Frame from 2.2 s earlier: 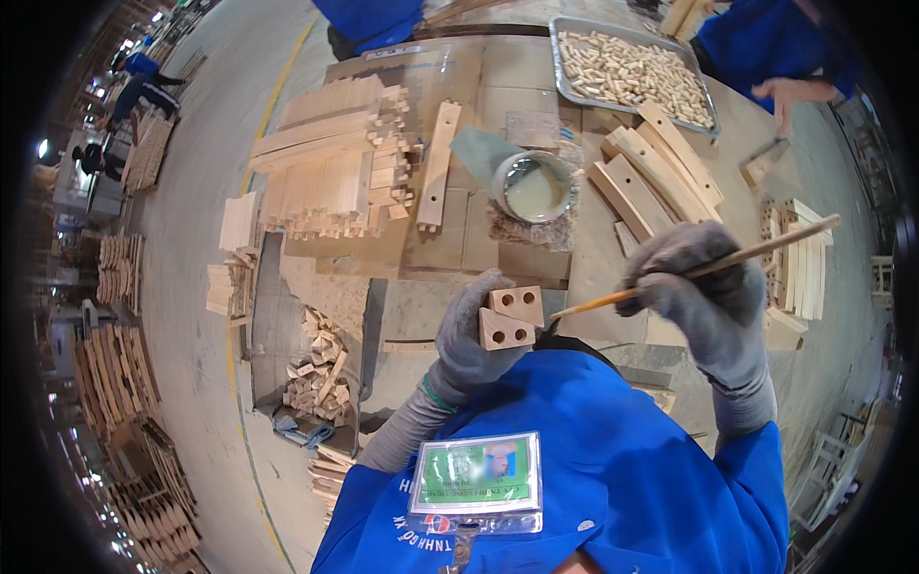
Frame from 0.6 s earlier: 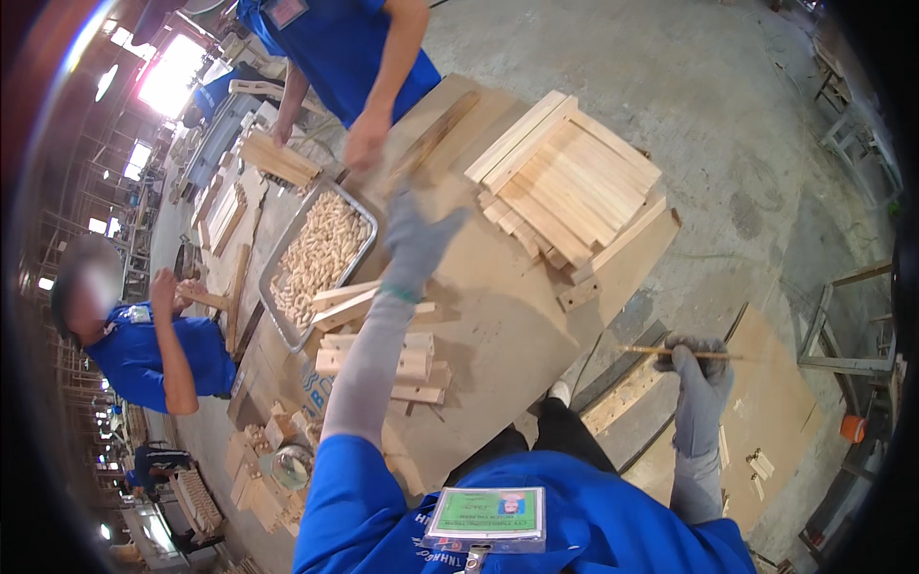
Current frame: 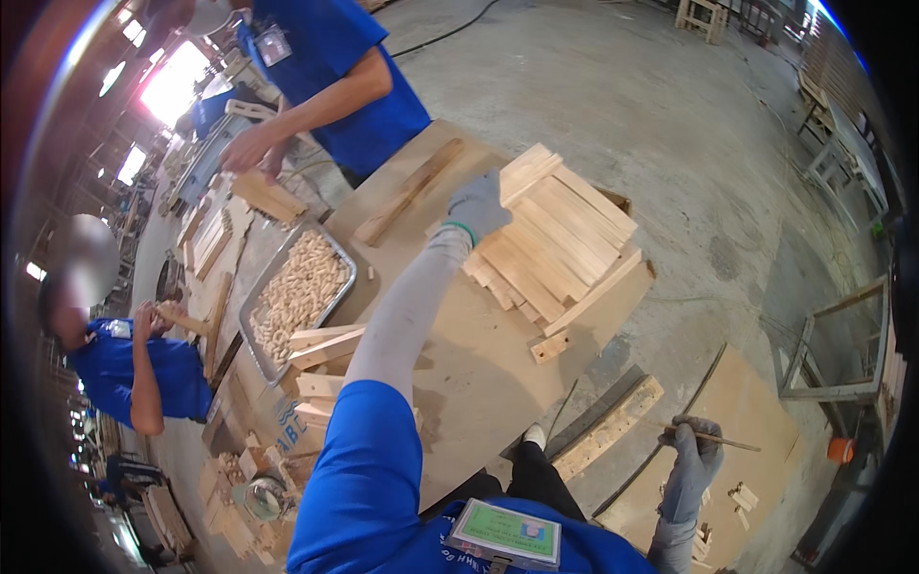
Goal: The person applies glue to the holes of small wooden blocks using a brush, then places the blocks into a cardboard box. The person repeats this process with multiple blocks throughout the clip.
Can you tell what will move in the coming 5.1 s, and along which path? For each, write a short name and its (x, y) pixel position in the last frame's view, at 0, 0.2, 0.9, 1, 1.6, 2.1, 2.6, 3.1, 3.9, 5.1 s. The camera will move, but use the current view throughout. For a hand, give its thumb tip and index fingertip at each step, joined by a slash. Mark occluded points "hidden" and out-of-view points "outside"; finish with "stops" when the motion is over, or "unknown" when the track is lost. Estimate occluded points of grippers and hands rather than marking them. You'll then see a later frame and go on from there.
thin wooden glue brush: (704, 436) (679, 413) (380, 439) (349, 460) (265, 496) (295, 538) (302, 525) (261, 509) (239, 511) (292, 502)
pair of drilled wooden blocks: (523, 177) (498, 220) (420, 452) (387, 477) (260, 572) (268, 548) (276, 542) (283, 543) stops
left hand: (508, 217)/(489, 175) (509, 279)/(470, 228) (463, 457)/(405, 422) (433, 480)/(369, 448) (298, 566)/(259, 552) (298, 550)/(263, 533) (306, 548)/(272, 527) (312, 552)/(278, 526) (321, 553)/(287, 525) (317, 549)/(284, 521)
right hand: (684, 427)/(685, 422) (666, 396)/(664, 382) (392, 468)/(382, 417) (365, 488)/(348, 438) (265, 499)/(259, 493) (294, 532)/(284, 529) (303, 525)/(294, 517) (256, 509)/(262, 503) (238, 517)/(246, 513) (289, 508)/(289, 499)

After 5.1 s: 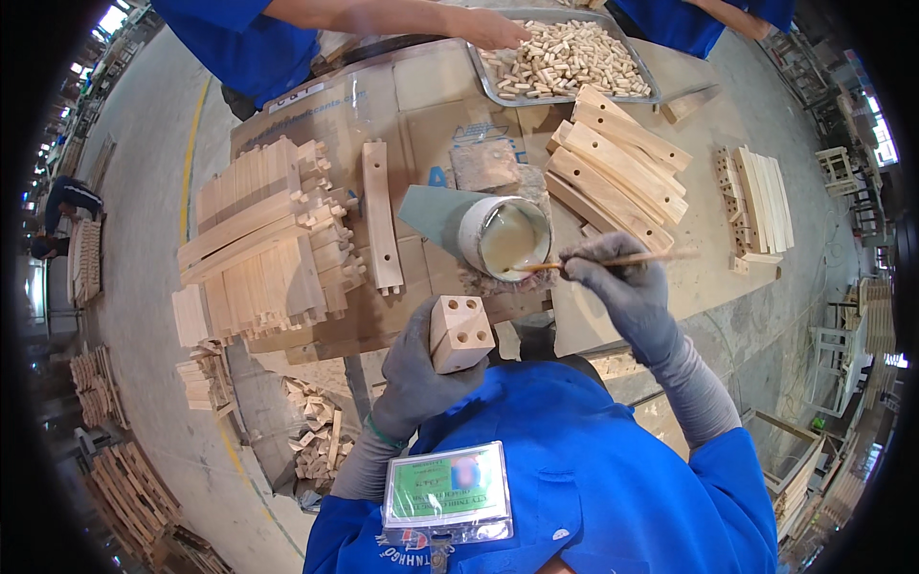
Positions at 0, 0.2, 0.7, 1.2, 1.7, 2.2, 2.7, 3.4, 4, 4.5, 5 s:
thin wooden glue brush: (603, 263) (596, 316) (604, 242) (609, 247) (588, 253) (606, 263) (690, 192) (505, 296) (722, 225) (612, 301) (618, 266)
pair of drilled wooden blocks: (461, 333) (461, 328) (475, 324) (479, 326) (488, 327) (490, 339) (530, 385) (403, 340) (493, 365) (511, 366) (510, 358)
left hand: (486, 362)/(441, 294) (484, 359)/(439, 291) (493, 355)/(455, 286) (495, 354)/(462, 286) (501, 358)/(468, 290) (510, 362)/(474, 300) (564, 375)/(569, 346) (334, 333)/(334, 246) (538, 377)/(477, 332) (554, 381)/(498, 334) (546, 372)/(503, 326)
right hand: (574, 272)/(577, 257) (562, 314)/(569, 299) (561, 258)/(566, 258) (558, 267)/(560, 260) (548, 271)/(540, 252) (556, 288)/(557, 283) (657, 185)/(566, 160) (496, 371)/(435, 266) (683, 307)/(648, 261) (559, 405)/(553, 364) (578, 394)/(561, 343)

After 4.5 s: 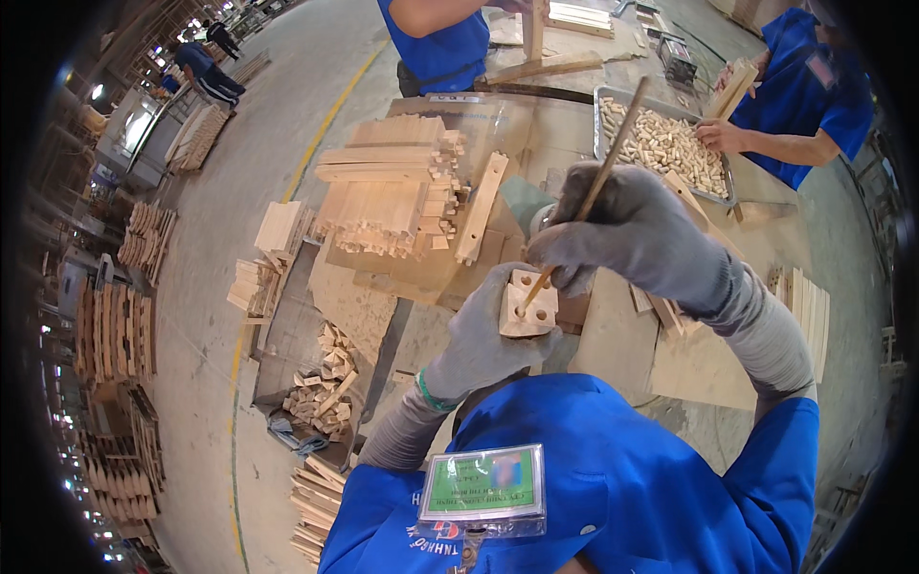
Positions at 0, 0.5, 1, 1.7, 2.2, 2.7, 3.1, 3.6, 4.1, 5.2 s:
thin wooden glue brush: (589, 198) (602, 198) (649, 248) (624, 296) (638, 233) (621, 243) (648, 237) (613, 315) (618, 307) (646, 238)
pair of drilled wooden blocks: (528, 304) (544, 295) (525, 264) (517, 249) (528, 261) (544, 280) (539, 278) (524, 251) (526, 254) (554, 291)
left hand: (555, 336)/(529, 273) (552, 336)/(535, 280) (524, 319)/(508, 274) (522, 312)/(506, 269) (530, 325)/(518, 276) (539, 340)/(528, 284) (535, 338)/(524, 285) (525, 319)/(514, 269) (528, 322)/(517, 273) (542, 355)/(536, 297)
right hand: (546, 250)/(552, 238) (560, 261)/(561, 239) (613, 253)/(619, 243) (596, 303)/(600, 281) (612, 242)/(617, 237) (579, 274)/(579, 259) (611, 252)/(613, 242) (588, 310)/(591, 290) (589, 302)/(603, 284) (610, 254)/(609, 250)

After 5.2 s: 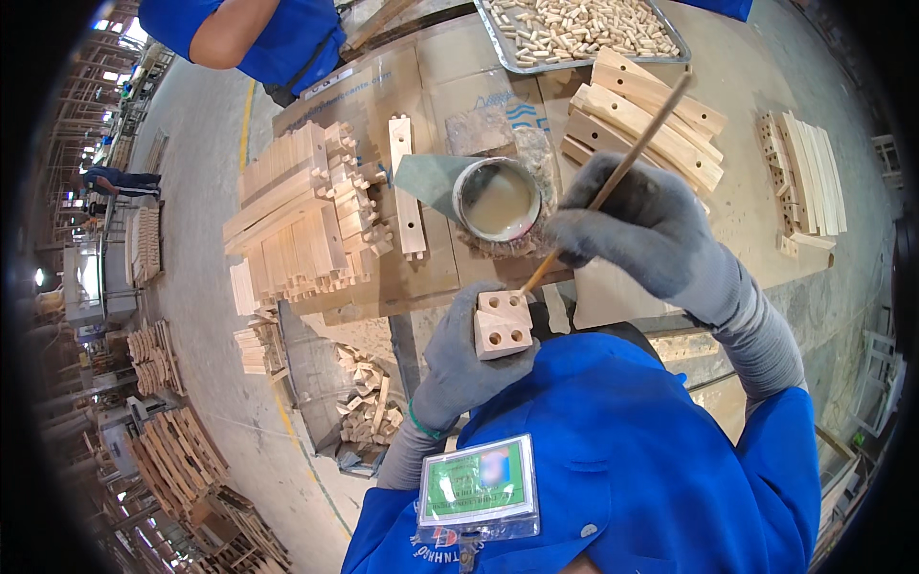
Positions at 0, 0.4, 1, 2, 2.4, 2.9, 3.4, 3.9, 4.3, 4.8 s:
thin wooden glue brush: (609, 184) (595, 204) (601, 193) (623, 181) (621, 208) (634, 292) (667, 150) (745, 256) (809, 256) (806, 211)
pair of drilled wooden blocks: (503, 323) (504, 316) (508, 310) (512, 318) (510, 323) (505, 262) (646, 133) stops
left hand: (534, 348)/(499, 288) (532, 340)/(500, 281) (535, 328)/(500, 274) (540, 340)/(505, 277) (539, 346)/(501, 285) (427, 250)/(424, 182) (536, 205)/(534, 145) (659, 239)/(664, 194) (757, 246)/(752, 212) (764, 234)/(756, 200)
right hand: (564, 231)/(561, 221) (548, 247)/(545, 239) (571, 203)/(569, 204) (581, 231)/(576, 208) (570, 276)/(565, 245) (591, 345)/(603, 259) (660, 163)/(658, 126) (745, 237)/(760, 225) (805, 238)/(821, 247) (789, 205)/(815, 203)

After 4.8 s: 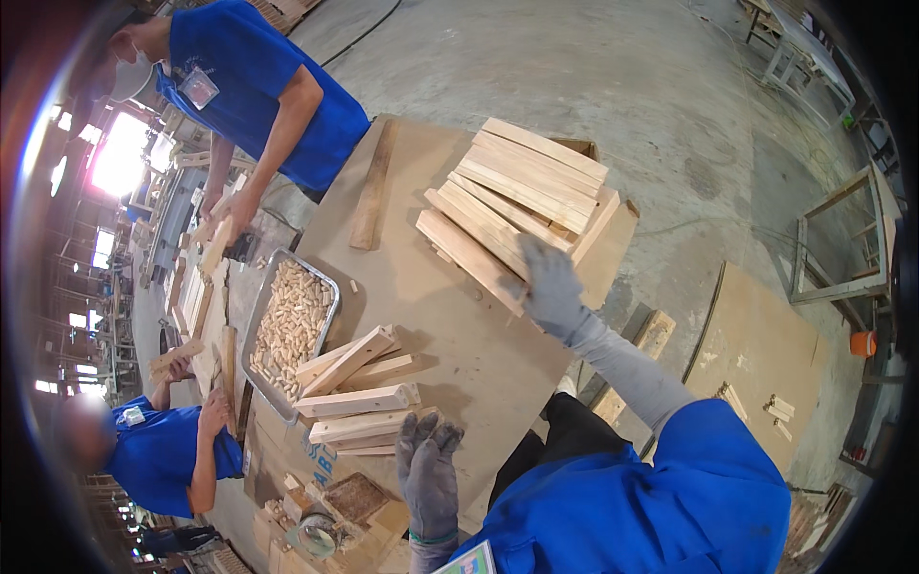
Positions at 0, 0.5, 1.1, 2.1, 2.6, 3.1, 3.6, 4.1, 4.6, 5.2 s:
thin wooden glue brush: (528, 258) (479, 235) (464, 219) (396, 373) (351, 485) (320, 537) (356, 572) (356, 549) (307, 546) (284, 564)
bunch of three drilled wooden blocks: (481, 244) (472, 236) (463, 220) (476, 380) (355, 553) outside outside outside stops
left hand: (428, 447)/(414, 415) (450, 421)/(439, 394) (485, 371)/(476, 351) (537, 402)/(442, 356) (412, 557)/(359, 546) outside outside/(320, 573) outside/(328, 568) stops
right hand: (507, 283)/(528, 237) (483, 275)/(471, 228) (461, 248)/(462, 196) (505, 416)/(473, 368) (365, 513)/(344, 453) (319, 538)/(314, 534) (357, 566)/(344, 566) (357, 551)/(348, 546) (305, 546)/(305, 541) (294, 573)/(296, 569)

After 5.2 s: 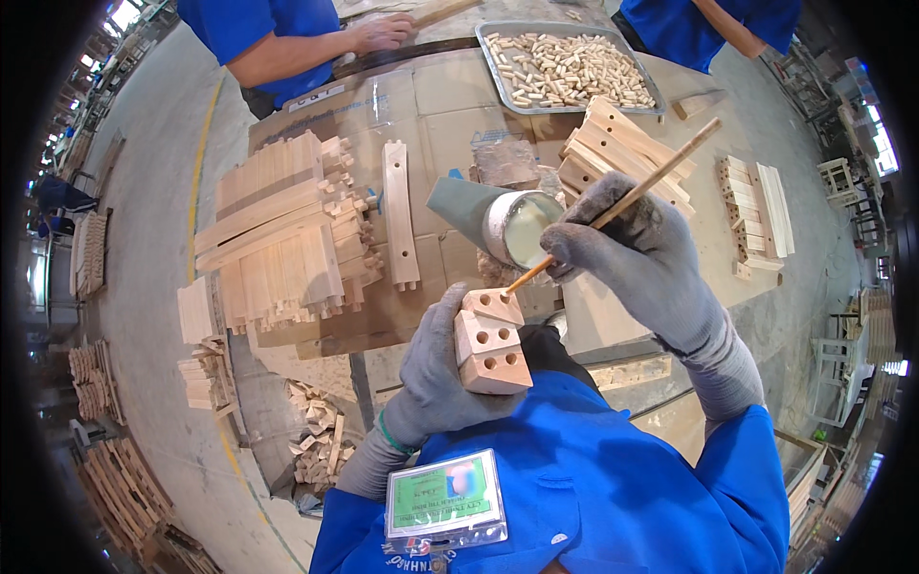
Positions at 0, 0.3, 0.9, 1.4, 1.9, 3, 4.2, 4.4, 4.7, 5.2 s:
thin wooden glue brush: (615, 207) (612, 204) (597, 206) (578, 231) (583, 225) (605, 250) (583, 235) (588, 229) (592, 219) (618, 259)
bunch of three drilled wooden blocks: (491, 340) (491, 337) (497, 338) (495, 334) (493, 330) (468, 314) (472, 316) (473, 315) (477, 311) (454, 299)
left hand: (514, 389)/(457, 285) (516, 387)/(457, 285) (520, 393)/(458, 286) (520, 385)/(462, 283) (517, 380)/(463, 281) (492, 358)/(439, 265) (498, 362)/(449, 266) (496, 360)/(446, 267) (500, 357)/(449, 262) (486, 346)/(426, 251)
right hand: (556, 238)/(562, 235) (567, 227)/(568, 222) (537, 239)/(545, 229) (542, 255)/(543, 248) (533, 275)/(537, 260) (596, 240)/(597, 239) (548, 265)/(549, 251) (547, 274)/(549, 254) (555, 263)/(556, 247) (582, 256)/(591, 245)

